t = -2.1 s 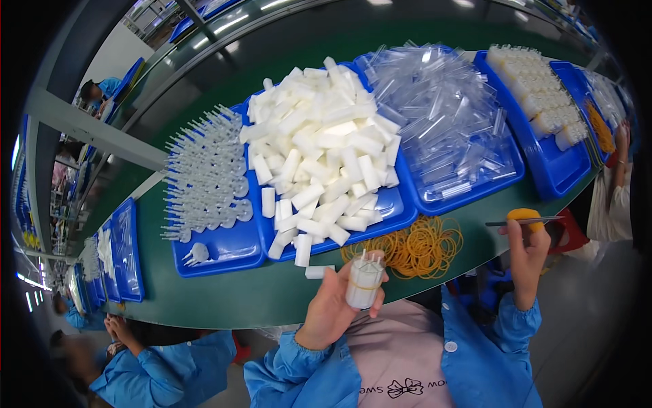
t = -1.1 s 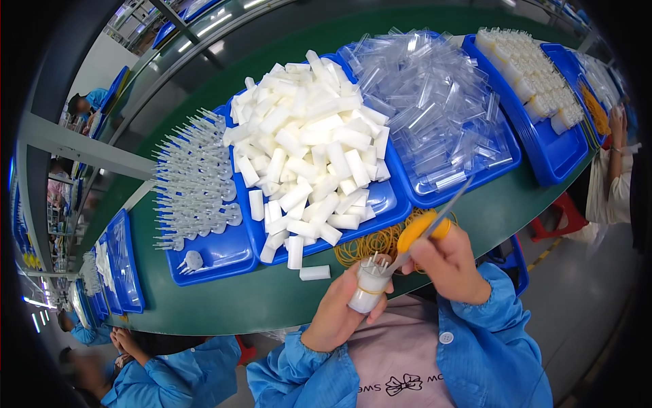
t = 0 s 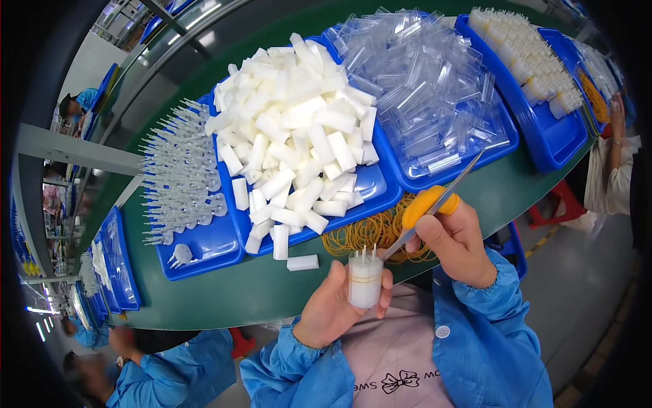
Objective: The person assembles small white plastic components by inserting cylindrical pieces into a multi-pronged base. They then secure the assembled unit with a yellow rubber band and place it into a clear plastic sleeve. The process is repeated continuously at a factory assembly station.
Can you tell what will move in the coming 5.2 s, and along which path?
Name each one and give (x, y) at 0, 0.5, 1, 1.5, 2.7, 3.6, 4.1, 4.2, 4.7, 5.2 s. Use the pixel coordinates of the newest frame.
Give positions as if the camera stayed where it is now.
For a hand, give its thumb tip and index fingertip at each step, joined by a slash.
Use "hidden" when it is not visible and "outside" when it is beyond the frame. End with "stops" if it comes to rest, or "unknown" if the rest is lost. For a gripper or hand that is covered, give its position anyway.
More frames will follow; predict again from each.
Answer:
rubber-banded white cylindrical assembly: (365, 279) (366, 284) (364, 290) (355, 290) (386, 277) (379, 277) (379, 280) (380, 284) stops
metal tweezers: (433, 208) (421, 209) (418, 230) (494, 186) (493, 172) stops
left hand: (333, 258)/(385, 255) (340, 263)/(382, 252) (342, 264)/(386, 269) (337, 255)/(381, 270) (370, 281)/(394, 250) (370, 281)/(385, 241) (370, 281)/(388, 240) (365, 284)/(390, 245) (362, 280)/(394, 250) (355, 270)/(395, 248)
right hand: (419, 220)/(406, 218) (412, 225)/(398, 224) (398, 256)/(389, 254) (509, 186)/(510, 176) (389, 308)/(388, 247) (384, 307)/(377, 249) (383, 312)/(379, 249) (383, 317)/(379, 255) (385, 316)/(381, 259) (385, 311)/(387, 257)

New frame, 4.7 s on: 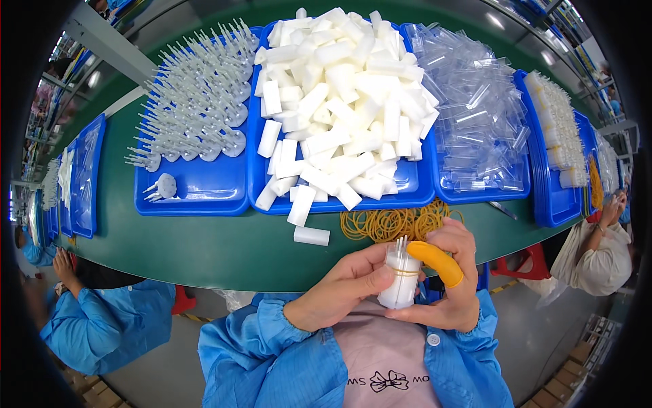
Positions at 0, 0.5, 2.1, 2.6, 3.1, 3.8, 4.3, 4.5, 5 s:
rubber-banded white cylindrical assembly: (400, 277) (404, 277) (569, 179) stops
multi-pronged plastic base: (164, 186) (164, 186) (164, 186) (164, 186) (164, 186) (162, 191) (309, 303) (356, 299) (364, 296)
white foam piece: (312, 236) (312, 236) (312, 236) (312, 236) (312, 236) (377, 244) (444, 250) (428, 221) (412, 253)
left hand: (393, 268)/(410, 248) (385, 257)/(411, 247) unknown
right hand: (391, 312)/(411, 253) (393, 307)/(417, 252) (562, 175)/(577, 174) (567, 181)/(583, 182) (463, 260)/(480, 232) (329, 270)/(311, 249) (460, 230)/(448, 224) (443, 203)/(430, 186) (424, 235)/(414, 226)

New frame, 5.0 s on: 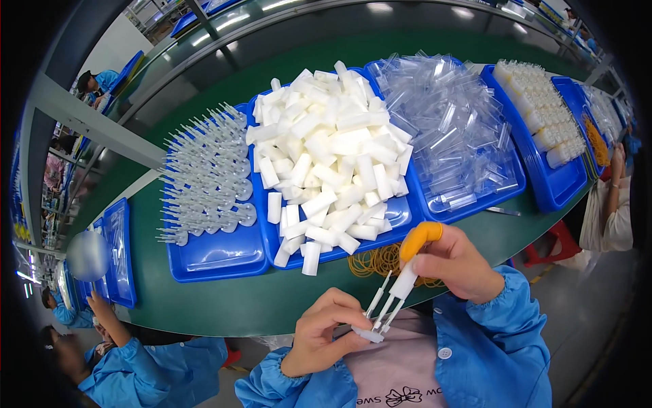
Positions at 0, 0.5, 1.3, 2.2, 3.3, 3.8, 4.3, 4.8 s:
multi-pronged plastic base: (375, 322) (319, 322) (303, 313) (346, 316) (275, 291) (295, 319) (317, 329) (339, 321)
white foam piece: (404, 280) (322, 306) (310, 298) (359, 309) (287, 281) (313, 310) (335, 319) hidden
white foam piece: hidden hidden hidden (376, 259) (272, 275) (298, 302) (322, 314) hidden
white foam piece: hidden hidden hidden hidden hidden (330, 241) (328, 272) (346, 305)
left hand: (371, 341)/(368, 325) (326, 332)/(302, 329) (298, 321)/(287, 313) (342, 329)/(346, 323) (265, 304)/(252, 289) (280, 325)/(273, 318) (307, 339)/(299, 329) (342, 338)/(330, 328)
right hand: (414, 264)/(405, 257) (355, 302)/(339, 262) (371, 264)/(352, 236) (383, 249)/(375, 243) (329, 268)/(322, 241) (347, 243)/(341, 226) (351, 270)/(341, 253) (350, 294)/(346, 286)

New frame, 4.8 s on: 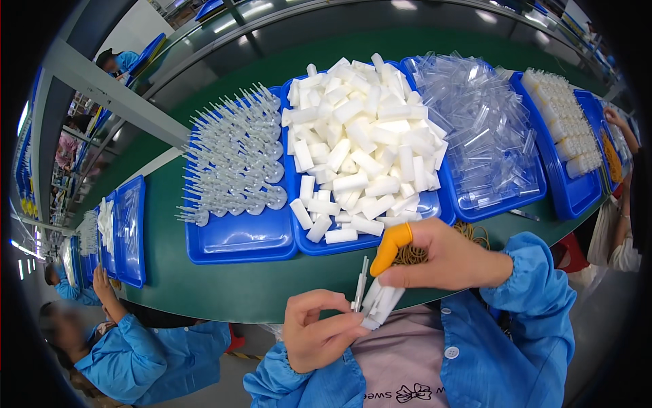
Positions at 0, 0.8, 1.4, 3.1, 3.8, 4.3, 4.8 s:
multi-pronged plastic base: (369, 311) (378, 303) (334, 283) (373, 304) (340, 283) (375, 308) (379, 307)
white foam piece: hidden hidden hidden (380, 284) (336, 264) (372, 285) (374, 287)
white foam piece: hidden hidden hidden hidden hidden (404, 241) (403, 268)
left hand: (368, 329)/(360, 317) (377, 318)/(361, 286) (324, 292)/(319, 282) (367, 308)/(351, 289) (330, 292)/(324, 279) (365, 319)/(372, 315) (368, 330)/(384, 321)
right hand: (386, 283)/(381, 274) (398, 285)/(384, 271) (379, 248)/(388, 230) (380, 288)/(389, 272) (392, 228)/(401, 220) (408, 227)/(400, 221) (408, 256)/(407, 245)

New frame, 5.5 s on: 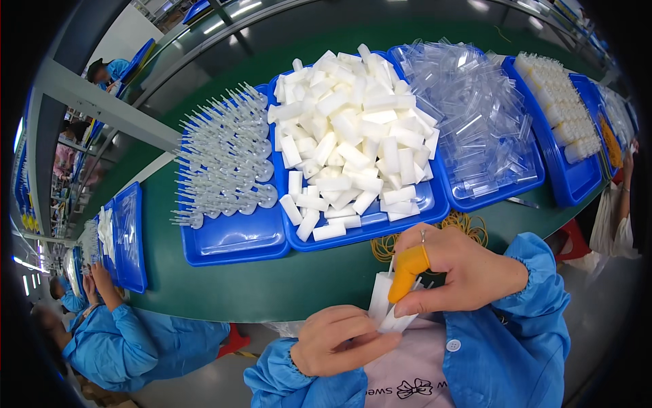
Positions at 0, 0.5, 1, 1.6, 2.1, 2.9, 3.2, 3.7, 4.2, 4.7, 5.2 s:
multi-pronged plastic base: (386, 316) (395, 316) (381, 299) (379, 295) (377, 294) (406, 301) (406, 303) (409, 302) (414, 306) (417, 307) (385, 272)
clear plastic sleeve: hidden hidden hidden hidden hidden (424, 246) (425, 241) (419, 259) (431, 249) (440, 261) (430, 258)
left hand: (377, 337)/(394, 334) (387, 332)/(379, 281) (376, 318)/(345, 265) (378, 316)/(352, 270) (378, 316)/(350, 272) (399, 320)/(386, 267) (401, 322)/(386, 267) (402, 319)/(396, 277) (407, 322)/(404, 279) (405, 317)/(404, 280) (388, 292)/(372, 249)
right hand: (402, 316)/(401, 296) (397, 311)/(393, 289) (480, 212)/(477, 185) (480, 205)/(485, 186) (483, 207)/(476, 185) (447, 231)/(428, 183) (445, 225)/(424, 177) (441, 236)/(415, 190) (449, 244)/(423, 192) (453, 254)/(428, 210) (451, 259)/(444, 232)

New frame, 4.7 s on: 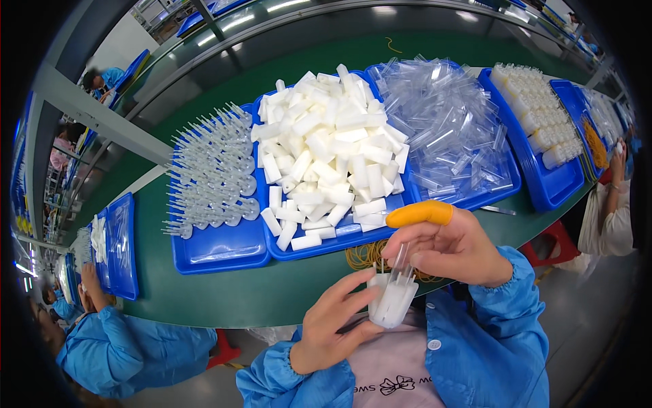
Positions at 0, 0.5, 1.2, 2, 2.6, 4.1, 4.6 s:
multi-pronged plastic base: (388, 310) (358, 278) (355, 287) (363, 290) (352, 266) (389, 296) (370, 269)
clear plastic sleeve: (403, 266) (396, 263) (400, 286) (387, 293) (369, 268) hidden hidden
clear plastic sleeve: hidden hidden hidden hidden (440, 190) (420, 273) (414, 249)
left hand: (378, 320)/(374, 285) (361, 297)/(344, 257) (352, 310)/(336, 275) (362, 317)/(346, 273) (353, 285)/(339, 244) (387, 322)/(385, 282) (372, 292)/(358, 256)
right hand: (416, 259)/(391, 219) (417, 264)/(408, 239) (414, 290)/(417, 277) (411, 292)/(412, 274) (437, 204)/(439, 173) (436, 277)/(433, 239) (430, 248)/(432, 227)

